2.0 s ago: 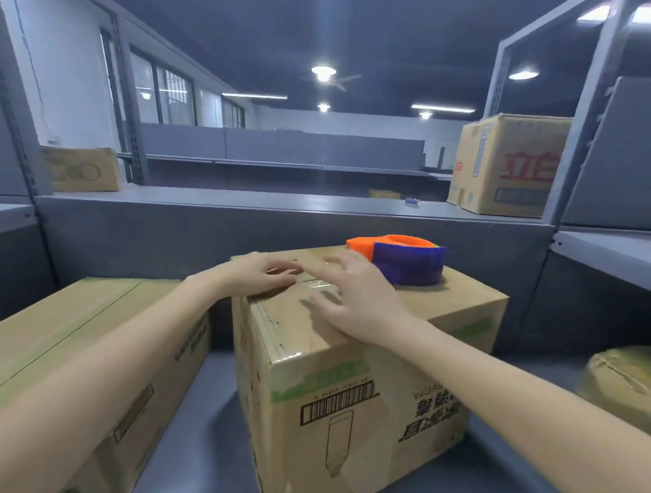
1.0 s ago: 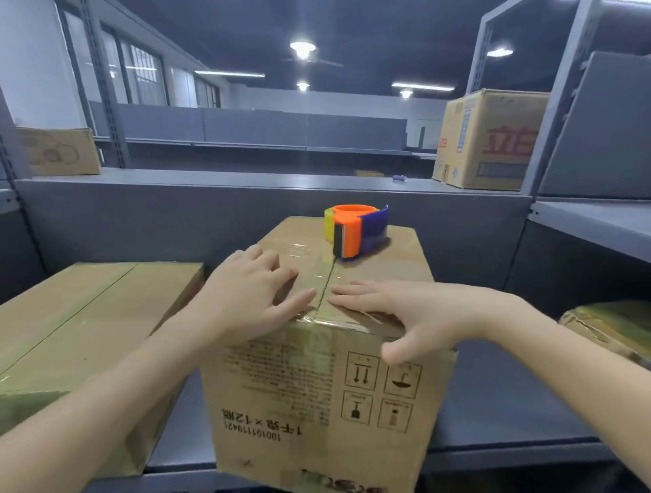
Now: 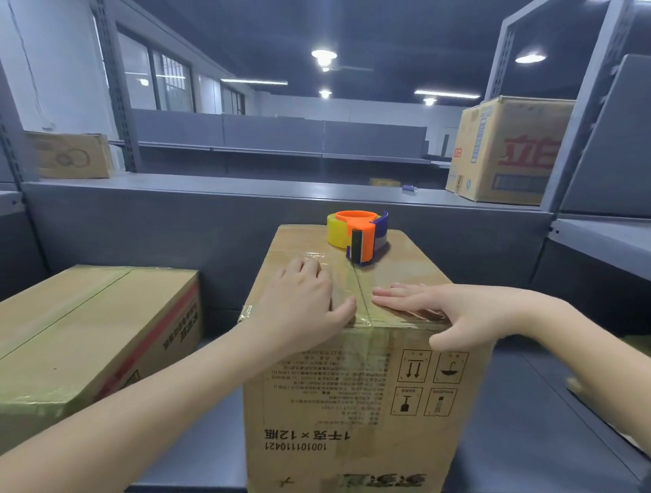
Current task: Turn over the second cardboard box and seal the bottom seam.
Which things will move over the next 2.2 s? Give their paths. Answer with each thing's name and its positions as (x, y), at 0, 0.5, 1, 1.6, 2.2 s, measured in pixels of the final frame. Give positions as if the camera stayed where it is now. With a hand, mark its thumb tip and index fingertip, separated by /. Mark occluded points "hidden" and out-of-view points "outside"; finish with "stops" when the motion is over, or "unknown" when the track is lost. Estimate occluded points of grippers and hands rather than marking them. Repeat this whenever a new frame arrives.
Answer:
orange and blue tape dispenser with yellow tape roll: (358, 235) (359, 235) (355, 235) (392, 242) (378, 260)
left hand: (353, 291)/(325, 287) (355, 246)/(347, 245) (337, 239)/(345, 238) (323, 223)/(328, 225) (288, 259)/(287, 256)
right hand: (421, 343)/(363, 300) (381, 239)/(365, 216) (370, 229)/(363, 226) (383, 208)/(346, 193) (346, 250)/(296, 211)

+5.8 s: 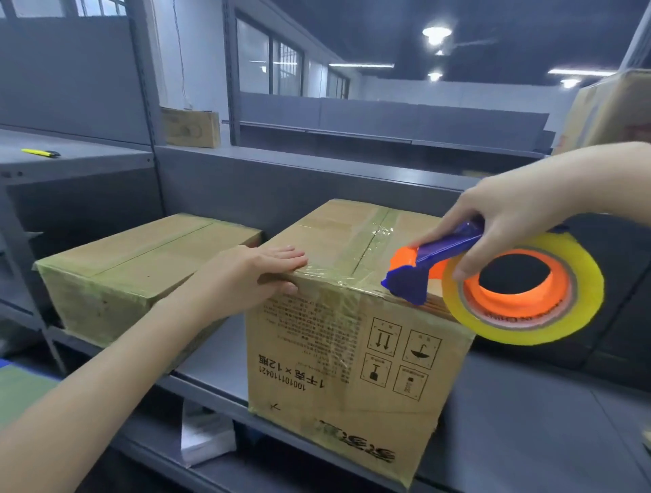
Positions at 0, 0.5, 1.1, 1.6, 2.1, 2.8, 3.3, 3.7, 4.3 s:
orange and blue tape dispenser with yellow tape roll: hidden hidden (570, 324) (610, 368) (606, 378) outside (564, 417) (565, 408) (433, 237)
left hand: (294, 286)/(309, 254) (367, 315)/(374, 280) (326, 306)/(342, 270) (325, 307)/(343, 267) (425, 353)/(439, 307) (429, 350)/(437, 309) (424, 350)/(438, 310) (457, 362)/(438, 318) (383, 318)/(382, 298)

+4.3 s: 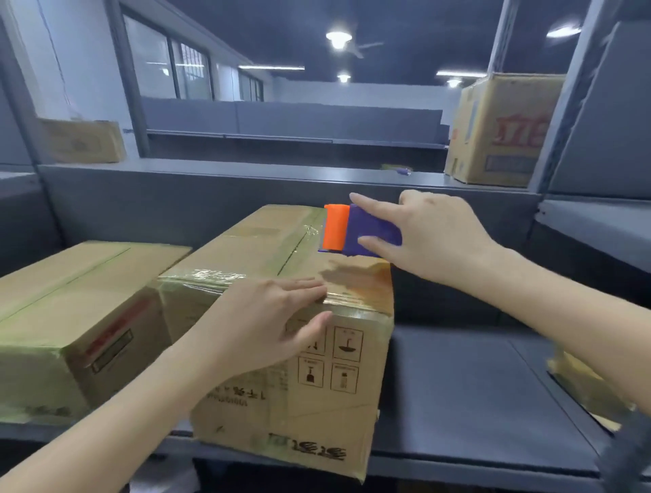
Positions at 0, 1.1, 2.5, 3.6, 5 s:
orange and blue tape dispenser with yellow tape roll: (366, 230) (343, 235) stops
left hand: (333, 314)/(330, 295) (162, 265)/(162, 300) (220, 289)/(234, 262) (397, 297)/(408, 272) (323, 294)/(332, 269)
right hand: (356, 232)/(345, 184) (219, 269)/(202, 257) (260, 296)/(240, 264) (406, 323)/(391, 283) (378, 304)/(351, 275)

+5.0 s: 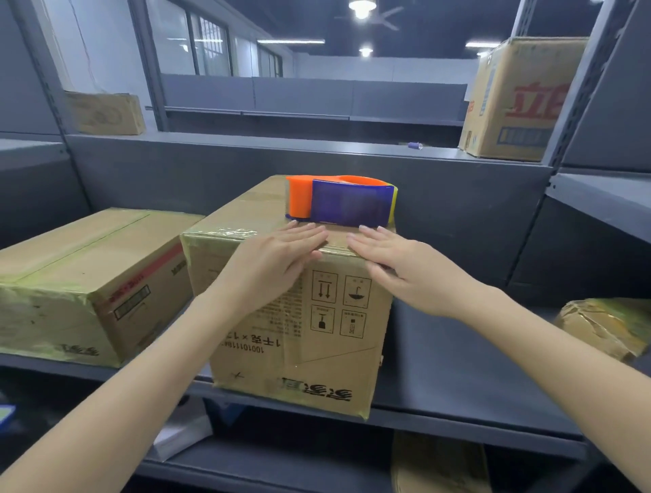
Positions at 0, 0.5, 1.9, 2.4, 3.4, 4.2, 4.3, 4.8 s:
large cardboard box with green stripe and black print: (298, 295) (298, 295) (297, 294) (264, 291) (299, 291) (285, 292) (268, 288) (270, 284)
left hand: (314, 249)/(325, 227) (254, 233)/(271, 222) (223, 214)/(235, 209) (238, 237)/(231, 241) (267, 265)/(260, 223) (226, 226)/(255, 217) (230, 240)/(257, 225) (284, 272)/(287, 242)
right hand: (365, 260)/(341, 233) (333, 256)/(312, 239) (194, 268)/(216, 238) (286, 300)/(254, 259) (330, 251)/(320, 239) (222, 278)/(235, 230) (239, 286)/(242, 235) (371, 275)/(332, 243)

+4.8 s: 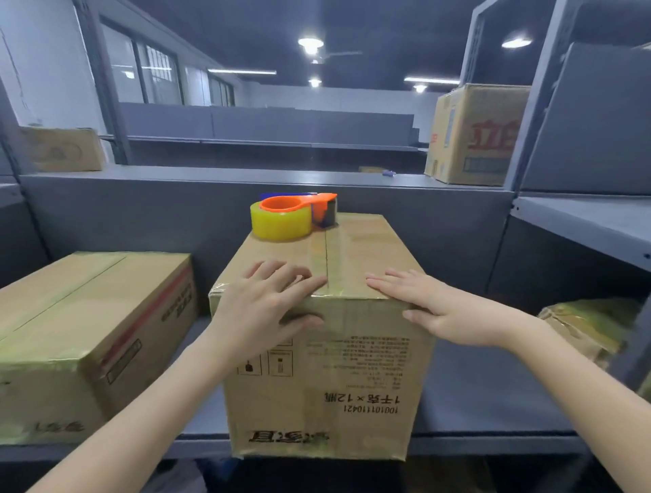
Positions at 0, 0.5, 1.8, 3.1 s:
large cardboard box with green stripe and black print: (323, 330) (326, 310) (339, 305) (339, 305)
orange and blue tape dispenser with yellow tape roll: (292, 215) (292, 215) (363, 181) (365, 224)
left hand: (323, 314)/(316, 282) (336, 304)/(332, 267) (345, 189)/(357, 196) (302, 207)/(309, 215)
right hand: (403, 308)/(363, 281) (402, 291)/(364, 269) (355, 214)/(369, 159) (353, 217)/(325, 168)

